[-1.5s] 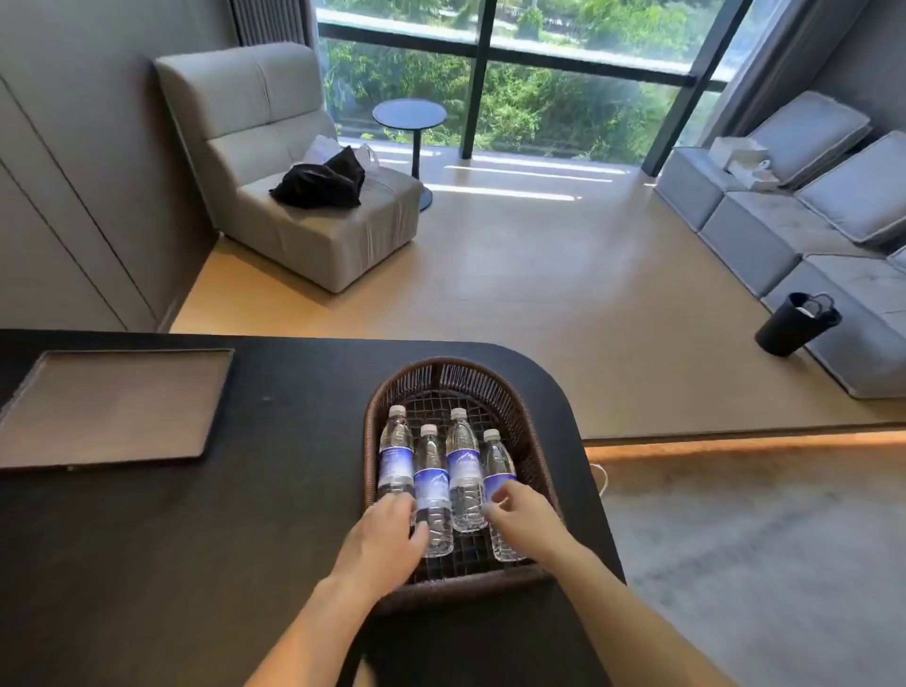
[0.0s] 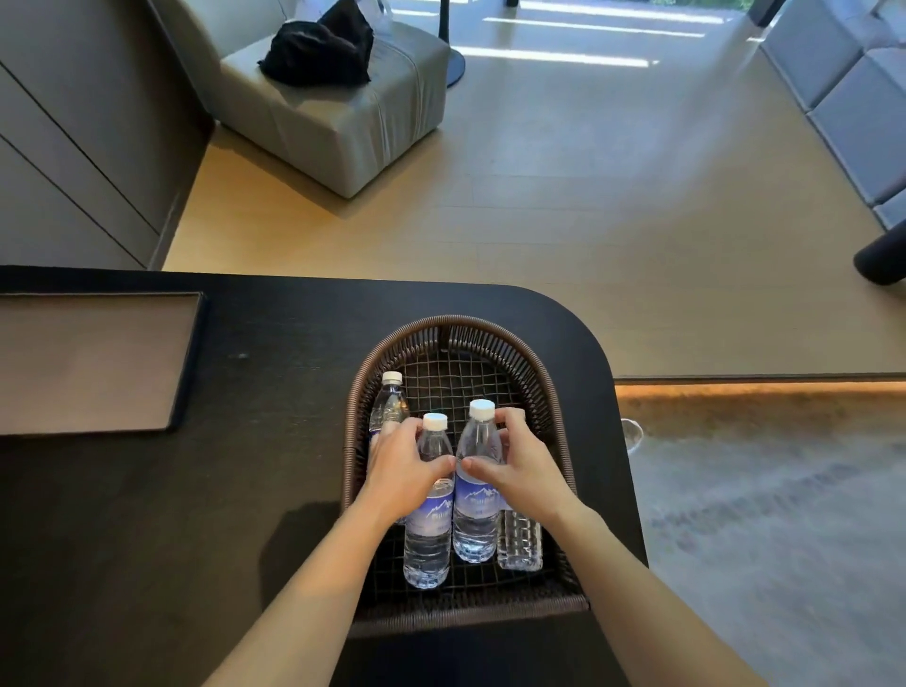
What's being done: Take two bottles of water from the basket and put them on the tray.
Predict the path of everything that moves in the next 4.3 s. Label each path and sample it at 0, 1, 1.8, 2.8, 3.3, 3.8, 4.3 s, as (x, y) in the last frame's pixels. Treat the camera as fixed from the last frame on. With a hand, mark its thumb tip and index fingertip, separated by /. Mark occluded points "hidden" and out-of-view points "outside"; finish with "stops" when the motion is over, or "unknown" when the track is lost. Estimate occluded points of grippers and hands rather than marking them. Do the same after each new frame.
clear water bottle with blue label: (430, 503) (404, 516) outside outside outside outside outside
clear water bottle with blue label: (477, 483) (470, 544) outside outside outside outside outside
left hand: (456, 462)/(435, 444) (426, 518)/(408, 447) outside/(158, 638) outside outside outside outside
right hand: (468, 464)/(483, 428) (460, 550)/(495, 490) outside/(326, 650) outside outside outside outside

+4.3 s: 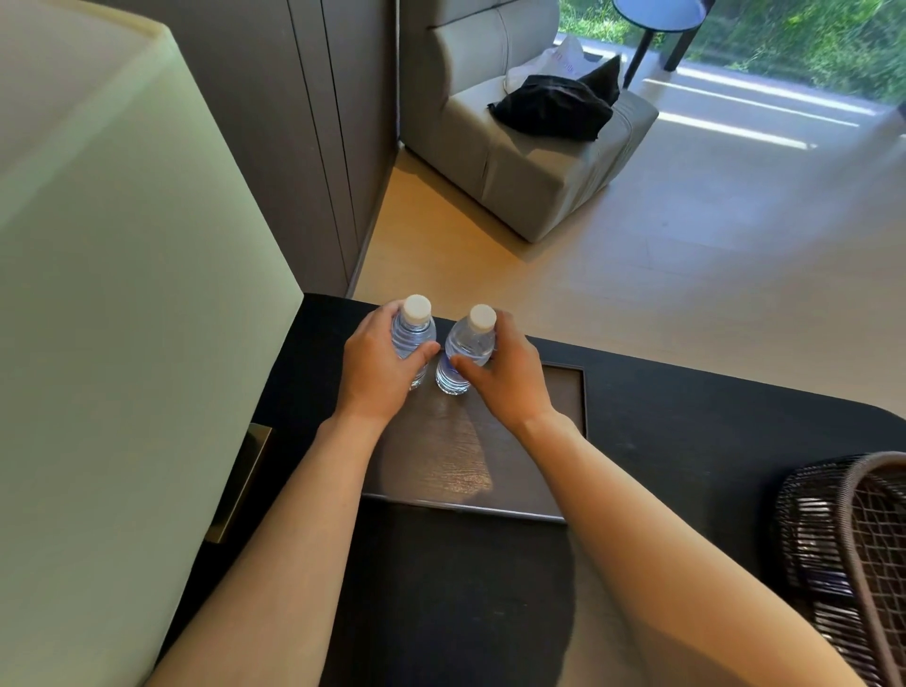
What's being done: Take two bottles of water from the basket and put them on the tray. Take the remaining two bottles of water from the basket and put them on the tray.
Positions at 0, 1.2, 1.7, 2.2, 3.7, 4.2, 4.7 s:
clear water bottle with blue label: (858, 599) (858, 599) (858, 599) (855, 575) outside outside outside
left hand: (436, 348)/(408, 307) outside outside outside/(861, 558) outside outside outside
right hand: (453, 360)/(481, 316) outside outside outside outside outside outside

